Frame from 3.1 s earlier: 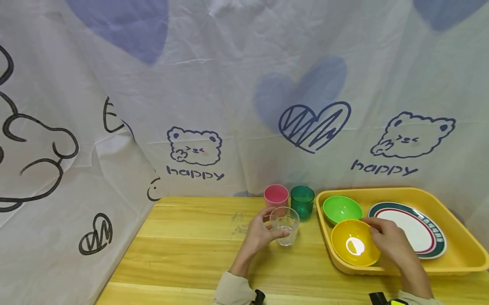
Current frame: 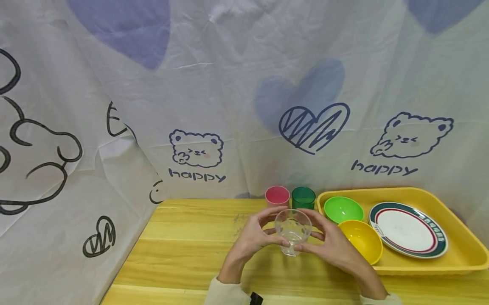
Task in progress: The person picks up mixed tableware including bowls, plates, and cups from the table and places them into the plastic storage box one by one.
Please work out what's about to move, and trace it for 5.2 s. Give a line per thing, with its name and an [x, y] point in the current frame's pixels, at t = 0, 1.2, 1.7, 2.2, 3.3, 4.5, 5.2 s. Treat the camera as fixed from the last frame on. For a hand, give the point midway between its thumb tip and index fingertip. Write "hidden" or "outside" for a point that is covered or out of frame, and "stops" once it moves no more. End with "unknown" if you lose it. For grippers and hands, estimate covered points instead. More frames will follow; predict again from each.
clear glass cup: [293, 231] [382, 233] [417, 239] [423, 246] [410, 246] [410, 247] [406, 251]
left hand: [285, 220] [275, 201] [270, 194] [271, 194] [273, 196] stops
right hand: [292, 222] [368, 223] [400, 230] [409, 236] [394, 237] [395, 238] [392, 243]

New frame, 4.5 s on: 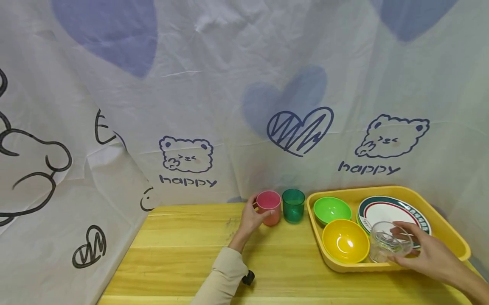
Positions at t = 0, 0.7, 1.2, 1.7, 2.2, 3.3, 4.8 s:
clear glass cup: [390, 242] [388, 248] [383, 252] stops
pink plastic cup: [269, 208] [268, 209] [266, 210] [264, 212] [266, 212] [274, 221] [321, 218]
left hand: [265, 200] [263, 200] [262, 201] [259, 201] [260, 201] [267, 210] [283, 206]
right hand: [380, 235] [378, 239] [379, 234] [366, 218] [344, 213] [296, 215] [318, 208]

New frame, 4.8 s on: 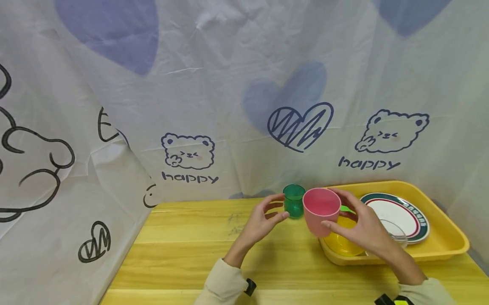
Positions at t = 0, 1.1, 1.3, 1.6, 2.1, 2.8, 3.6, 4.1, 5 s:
pink plastic cup: [322, 212] [394, 219] [400, 219] [402, 220] [397, 226] [392, 229] stops
translucent green cup: [294, 201] [294, 201] [293, 200] [293, 201] [294, 200] [294, 200] [291, 202] [285, 205] [274, 211]
left hand: [283, 201] [286, 193] [287, 192] [289, 192] [289, 192] [288, 193] [286, 193] [279, 195] [269, 203]
right hand: [319, 203] [390, 213] [397, 213] [401, 216] [394, 219] [389, 221] [391, 205] [372, 195] [327, 196]

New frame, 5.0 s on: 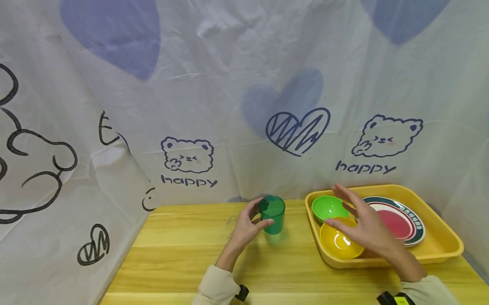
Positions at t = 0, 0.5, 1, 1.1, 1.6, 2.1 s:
translucent green cup: [272, 214] [275, 218] [277, 221] [278, 222] [282, 225] hidden
left hand: [267, 206] [269, 210] [270, 212] [270, 213] [273, 215] unknown
right hand: [324, 199] [305, 203] [289, 208] [287, 209] [282, 214] unknown

